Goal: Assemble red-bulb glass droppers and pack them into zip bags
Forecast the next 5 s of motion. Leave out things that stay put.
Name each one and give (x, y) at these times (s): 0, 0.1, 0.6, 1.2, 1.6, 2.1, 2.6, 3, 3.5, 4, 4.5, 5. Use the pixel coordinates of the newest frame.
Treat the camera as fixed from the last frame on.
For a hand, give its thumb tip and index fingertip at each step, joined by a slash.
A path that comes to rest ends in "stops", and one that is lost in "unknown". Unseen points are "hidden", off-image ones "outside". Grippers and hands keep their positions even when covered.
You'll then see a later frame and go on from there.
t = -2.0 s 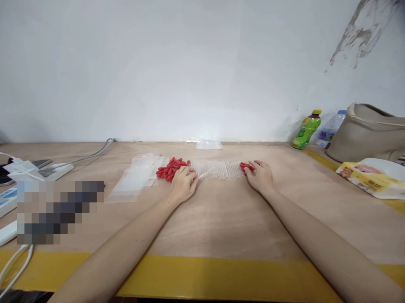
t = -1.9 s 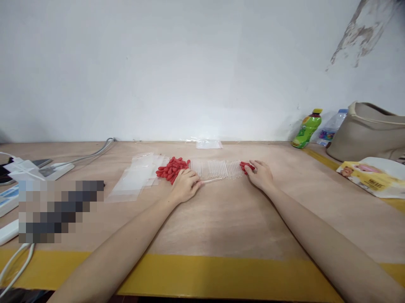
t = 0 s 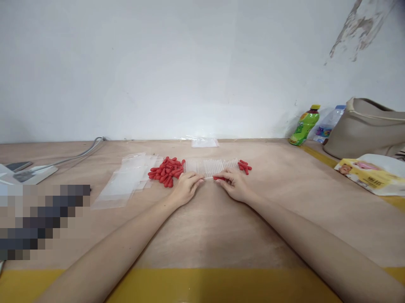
red rubber dropper bulb: (219, 178) (219, 178) (219, 180) (219, 181) (220, 182) (219, 184) (218, 184) (217, 180) (250, 146) (246, 161) stops
clear glass dropper tube: (205, 178) (205, 178) (206, 179) (206, 182) (206, 182) (206, 184) (207, 185) (205, 181) (256, 158) (253, 170) stops
left hand: (202, 180)/(205, 179) (202, 180)/(207, 178) (203, 183)/(211, 178) (204, 185)/(212, 181) (204, 184)/(211, 180) (204, 186)/(207, 183) (207, 188)/(210, 184) (205, 184)/(210, 180) (205, 185)/(207, 180) (205, 185)/(206, 181) (204, 185)/(206, 180) (202, 178)/(200, 174)
right hand: (218, 180)/(213, 178) (217, 180)/(212, 179) (216, 184)/(213, 182) (218, 184)/(214, 185) (218, 184)/(215, 183) (216, 187)/(214, 187) (214, 188)/(212, 188) (213, 184)/(209, 181) (248, 151)/(247, 148) (249, 161)/(250, 161) (240, 165)/(243, 164) (238, 159)/(239, 161)

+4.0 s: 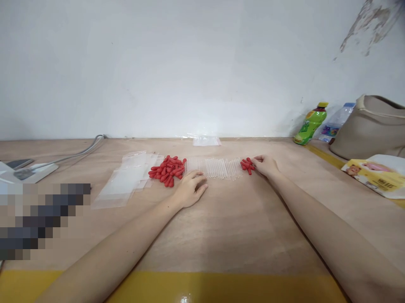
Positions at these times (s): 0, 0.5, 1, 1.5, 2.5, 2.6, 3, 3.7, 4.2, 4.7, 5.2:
red rubber dropper bulb: hidden (244, 162) (240, 158) (227, 169) (225, 172) (222, 174) (217, 179) (218, 183) stops
clear glass dropper tube: hidden hidden hidden (208, 167) (205, 178) (205, 179) (205, 180) (205, 183) stops
left hand: (206, 185)/(208, 181) (206, 185)/(208, 180) (204, 177)/(201, 174) (211, 164)/(204, 165) (198, 180)/(202, 180) (200, 181)/(204, 180) (202, 183)/(206, 182) (203, 185)/(207, 188) (201, 186)/(208, 187) (202, 186)/(206, 185) (205, 188)/(208, 186)
right hand: (252, 161)/(253, 161) (243, 164)/(245, 164) (241, 159)/(242, 160) (226, 171)/(227, 170) (224, 175)/(221, 173) (223, 176)/(219, 175) (217, 182)/(212, 181) (217, 185)/(213, 186) (216, 188)/(213, 188) (217, 185)/(215, 186) (213, 189)/(212, 188)

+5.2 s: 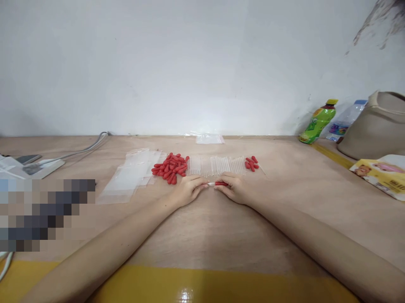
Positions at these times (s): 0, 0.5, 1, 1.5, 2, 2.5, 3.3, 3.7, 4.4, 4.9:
red rubber dropper bulb: (220, 183) (224, 174) (271, 149) (259, 161) hidden hidden (261, 161) stops
clear glass dropper tube: (208, 183) (210, 178) (275, 164) (265, 173) hidden hidden (267, 173) stops
red rubber dropper bulb: hidden hidden hidden hidden (252, 161) (252, 154) (230, 169) (230, 168) (225, 174) (225, 177)
clear glass dropper tube: hidden hidden hidden hidden hidden hidden (209, 162) (212, 159) (211, 175) (212, 177)
left hand: (207, 186)/(211, 184) (208, 186)/(211, 180) (206, 185)/(209, 180) (206, 184)/(209, 182) (205, 184)/(209, 183) (203, 177)/(204, 177) (215, 164)/(208, 164) (210, 163)/(208, 166) (200, 177)/(207, 175) (201, 179)/(213, 176)
right hand: (216, 187)/(215, 186) (214, 177)/(214, 171) (264, 148)/(267, 147) (259, 158)/(261, 159) (249, 162)/(251, 167) (249, 151)/(251, 156) (229, 171)/(228, 167) (229, 171)/(224, 169) (226, 176)/(220, 176) (224, 179)/(221, 179)

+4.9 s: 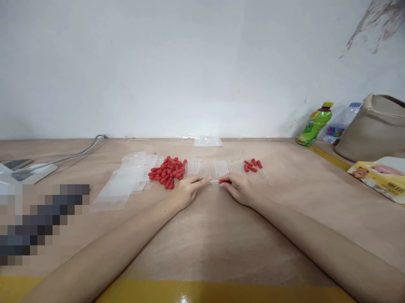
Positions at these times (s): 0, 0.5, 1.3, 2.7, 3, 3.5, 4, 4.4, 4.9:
red rubber dropper bulb: (224, 181) (223, 185) (224, 185) (264, 154) (260, 159) hidden hidden hidden (258, 160)
clear glass dropper tube: (210, 181) (211, 185) (209, 185) (269, 168) (264, 172) hidden hidden hidden (263, 174)
red rubber dropper bulb: hidden hidden hidden hidden hidden (251, 165) (253, 163) (232, 164) (223, 177)
clear glass dropper tube: hidden hidden hidden hidden hidden hidden hidden (199, 166) (207, 162)
left hand: (199, 184)/(212, 180) (198, 186)/(212, 182) (202, 186)/(209, 183) (204, 188)/(207, 175) (204, 188)/(207, 174) (203, 188)/(206, 173) (197, 174)/(197, 170) (202, 165)/(196, 162) (206, 163)/(204, 167)
right hand: (223, 184)/(220, 183) (223, 188)/(219, 188) (221, 188)/(219, 188) (261, 157)/(262, 156) (256, 159)/(257, 157) (249, 166)/(254, 168) (252, 164)/(258, 170) (234, 165)/(236, 166) (226, 178)/(220, 176)

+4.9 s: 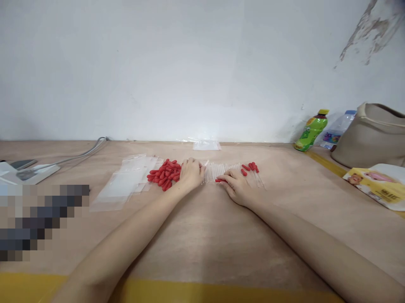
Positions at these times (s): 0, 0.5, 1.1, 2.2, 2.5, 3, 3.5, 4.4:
red rubber dropper bulb: (220, 180) (218, 184) (217, 188) (217, 190) (218, 188) (217, 192) stops
clear glass dropper tube: (205, 166) (205, 184) (205, 188) (205, 190) (205, 189) (205, 192) stops
left hand: (204, 167)/(202, 170) (199, 186)/(204, 184) (201, 189)/(208, 188) (201, 191)/(207, 190) (202, 191)/(204, 190) (202, 193)/(204, 193) stops
right hand: (222, 181)/(217, 180) (220, 187)/(215, 185) (216, 191)/(211, 188) (215, 192)/(213, 191) (218, 190)/(214, 189) (216, 194)/(212, 193) stops

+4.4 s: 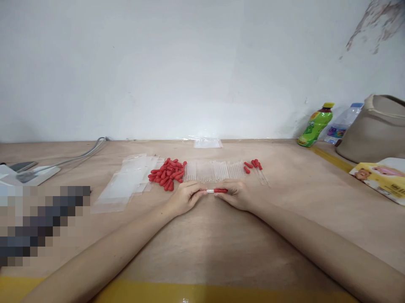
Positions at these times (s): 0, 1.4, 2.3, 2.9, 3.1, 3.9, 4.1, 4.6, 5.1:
red rubber dropper bulb: (220, 190) (254, 157) (250, 160) (246, 163) stops
clear glass dropper tube: (206, 191) (259, 170) (256, 173) (253, 176) stops
red rubber dropper bulb: (249, 165) (249, 165) (247, 160) (223, 188) (223, 188) (223, 185) (221, 185) (218, 185) (219, 191)
clear glass dropper tube: hidden hidden hidden hidden (214, 170) (203, 180) (204, 183) (206, 185) (207, 191)
left hand: (206, 192)/(208, 192) (207, 192)/(209, 188) (206, 190)/(207, 190) (219, 167)/(212, 168) (218, 168)/(211, 167) (194, 183)/(200, 182) (194, 186)/(202, 182) (198, 189)/(208, 185) (198, 191)/(212, 189)
right hand: (217, 194)/(212, 193) (249, 162)/(251, 157) (249, 160)/(249, 164) (225, 191)/(224, 189) (224, 191)/(223, 190) (224, 187)/(218, 183) (222, 188)/(214, 187) (219, 189)/(214, 187) (219, 193)/(213, 194)

